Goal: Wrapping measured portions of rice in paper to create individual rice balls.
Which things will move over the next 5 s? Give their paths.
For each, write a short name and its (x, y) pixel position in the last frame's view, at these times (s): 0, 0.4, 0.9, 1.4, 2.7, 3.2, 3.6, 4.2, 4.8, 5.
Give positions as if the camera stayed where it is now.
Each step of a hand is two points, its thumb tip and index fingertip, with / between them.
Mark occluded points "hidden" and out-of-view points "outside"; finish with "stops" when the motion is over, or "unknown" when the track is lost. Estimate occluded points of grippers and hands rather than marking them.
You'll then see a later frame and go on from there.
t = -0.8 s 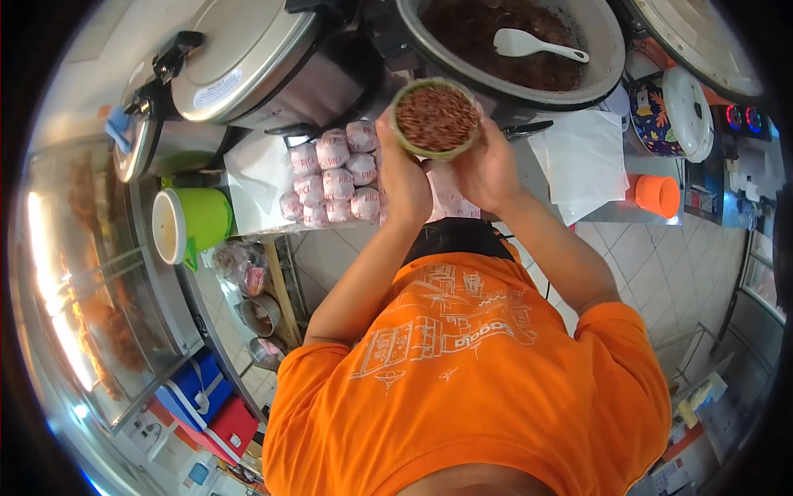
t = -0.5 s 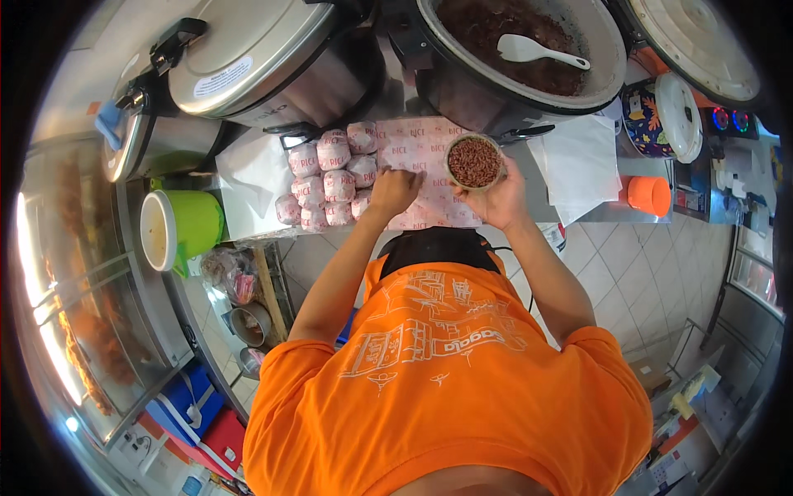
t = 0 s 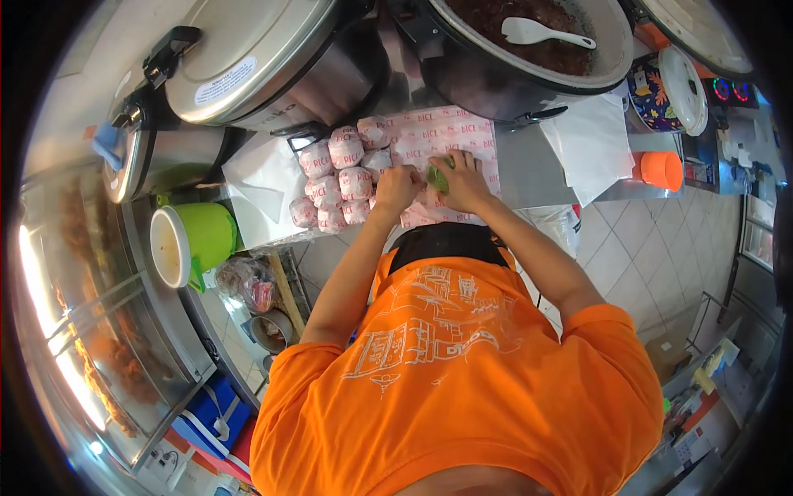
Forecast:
small green measuring cup: (440, 177) (439, 178) (514, 158) (527, 156) stops
portion of red rice: (470, 158) (456, 166) (442, 174) (442, 174) hidden hidden hidden hidden hidden hidden
pink printed rice wrapper: (436, 156) (436, 156) (436, 156) (445, 162) (459, 178) (461, 177) (446, 179) stops
left hand: (420, 176)/(415, 174) (415, 166)/(418, 164) (411, 149)/(410, 135) (414, 145)/(410, 122) (448, 193)/(450, 169) (458, 199)/(450, 187) (442, 185)/(431, 177) (424, 175)/(422, 170) (428, 189)/(426, 186) (427, 181)/(425, 177)
right hand: (441, 188)/(433, 155) (445, 194)/(440, 157) (504, 165)/(515, 133) (461, 142)/(460, 129) (490, 178)/(497, 144) (483, 167)/(489, 149) (467, 183)/(466, 172) (466, 164)/(462, 162) (469, 171)/(467, 169) (466, 165)/(465, 161)

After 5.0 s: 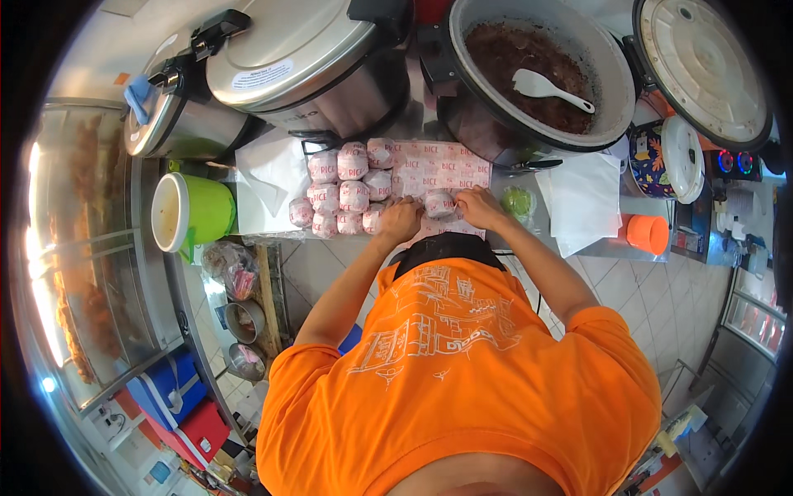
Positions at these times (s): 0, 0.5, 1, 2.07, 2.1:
pink printed rice wrapper: (439, 205) (439, 200) (457, 204) (458, 164) (456, 163)
left hand: (421, 210)/(420, 206) (419, 197)/(417, 195) (434, 213)/(419, 181) (451, 190)/(445, 153) (450, 192)/(443, 152)
right hand: (460, 202)/(460, 199) (456, 191)/(455, 186) (474, 186)/(456, 166) (471, 134)/(461, 126) (471, 134)/(458, 125)

